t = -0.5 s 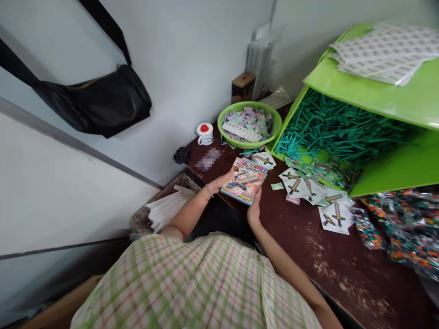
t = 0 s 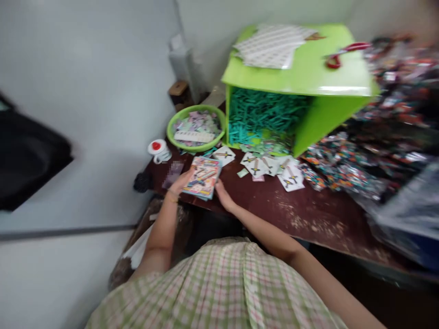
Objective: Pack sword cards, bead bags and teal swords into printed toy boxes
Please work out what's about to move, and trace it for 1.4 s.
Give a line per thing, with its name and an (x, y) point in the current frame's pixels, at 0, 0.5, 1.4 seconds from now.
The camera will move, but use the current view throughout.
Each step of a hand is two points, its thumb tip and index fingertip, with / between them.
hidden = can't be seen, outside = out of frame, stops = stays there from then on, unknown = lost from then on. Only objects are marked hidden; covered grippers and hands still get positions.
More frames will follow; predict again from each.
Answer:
left hand: (196, 169)/(200, 172) (197, 170)/(198, 151) (246, 202)/(252, 196)
right hand: (210, 181)/(208, 174) (242, 182)/(236, 181) (269, 200)/(261, 200)

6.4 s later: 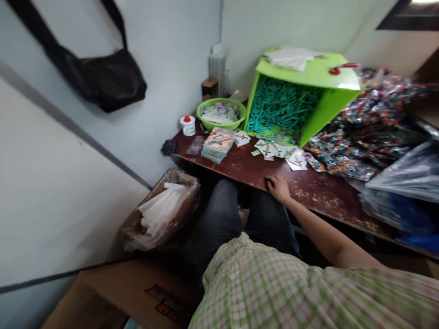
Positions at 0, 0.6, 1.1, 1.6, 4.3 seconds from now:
stack of flat printed toy boxes: hidden hidden (310, 173) (305, 189) (337, 204)
right hand: (268, 182)/(264, 179) (259, 192)/(242, 183) (331, 205)/(316, 197) (333, 224)/(311, 217) (342, 215)/(331, 212)

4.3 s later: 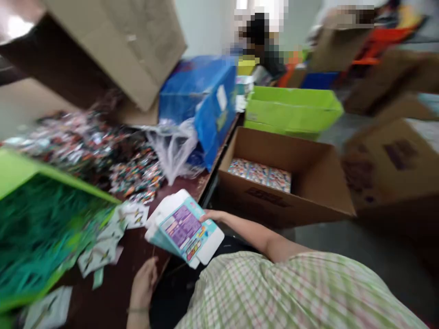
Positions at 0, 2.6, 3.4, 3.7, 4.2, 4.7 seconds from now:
stack of flat printed toy boxes: (182, 229) (175, 206) (167, 191) (173, 190) stops
teal and purple printed toy box: hidden hidden hidden (136, 233) (140, 306) (143, 303)
right hand: (193, 221)/(191, 221) (163, 194)/(163, 193) (157, 187)/(160, 181) (138, 229)/(139, 206) (134, 290)/(129, 269) (125, 289)/(126, 280)

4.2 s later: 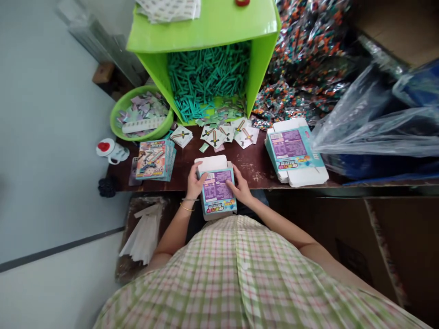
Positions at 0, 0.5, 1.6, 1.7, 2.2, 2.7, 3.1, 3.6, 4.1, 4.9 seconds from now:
teal and purple printed toy box: (217, 189) (218, 189) (228, 197) (228, 197) (229, 198) (226, 199) (227, 198) (214, 164) (212, 163) (173, 171)
left hand: (206, 170)/(199, 159) (195, 170)/(200, 165) (208, 178)/(213, 174) (209, 178)/(213, 174) (209, 175)/(215, 178) (210, 185)/(212, 183) (211, 184)/(210, 180) (177, 164)/(177, 157) (231, 181)/(225, 167) (160, 173)/(165, 175)
right hand: (225, 181)/(227, 165) (222, 173)/(220, 167) (221, 177)/(217, 176) (221, 178)/(217, 177) (222, 180)/(220, 182) (233, 185)/(229, 182) (235, 186)/(237, 168) (225, 181)/(223, 166) (232, 164)/(230, 160) (247, 135)/(245, 130)

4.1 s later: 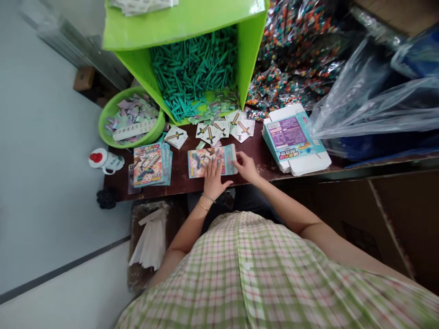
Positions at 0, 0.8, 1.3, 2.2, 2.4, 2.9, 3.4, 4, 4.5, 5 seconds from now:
teal and purple printed toy box: (211, 162) (172, 176) (200, 170) (195, 172) (193, 175) (195, 174) (195, 175) (193, 173) (190, 170) (194, 171)
small pink slip: (217, 144) (217, 144) (217, 144) (217, 144) (217, 144) (217, 144) (217, 144) (217, 144) (209, 147) (229, 179)
left hand: (233, 178)/(225, 164) (158, 179)/(164, 181) (198, 175)/(203, 171) (187, 178)/(192, 172) (185, 180)/(191, 175) (187, 182)/(193, 175) (189, 182)/(195, 175) (183, 178)/(188, 171) (176, 178)/(183, 173) (182, 177)/(189, 172)
right hand: (231, 161)/(229, 156) (243, 128)/(241, 124) (223, 148)/(220, 143) (214, 141)/(208, 135) (212, 133)/(211, 134) (214, 133)/(212, 132) (214, 131)/(213, 133) (215, 119)/(217, 126) (199, 151)/(197, 153) (228, 190)/(223, 187)

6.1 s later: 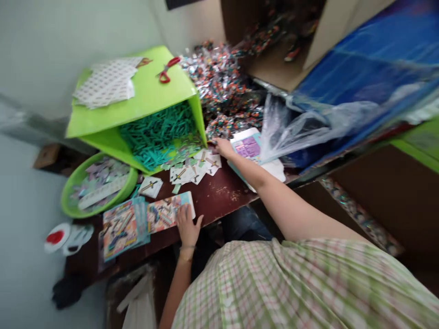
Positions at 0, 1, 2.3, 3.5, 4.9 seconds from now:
teal and purple printed toy box: (170, 212) (170, 211) (170, 211) (170, 211) (175, 225)
clear bag of colorful beads: (213, 143) (213, 204) (215, 208) (163, 207) (217, 189)
black plastic toy piece: hidden hidden hidden (176, 208) (208, 194)
teal plastic sword: hidden hidden hidden (160, 146) (217, 199)
large clear plastic liner: (302, 126) (351, 116) (274, 122) stops
left hand: (199, 213)/(192, 205) (212, 205)/(214, 203) (218, 212)/(219, 209) (176, 205)/(179, 209) (155, 218)/(165, 215)
right hand: (213, 146)/(215, 142) (326, 137)/(327, 137) unknown

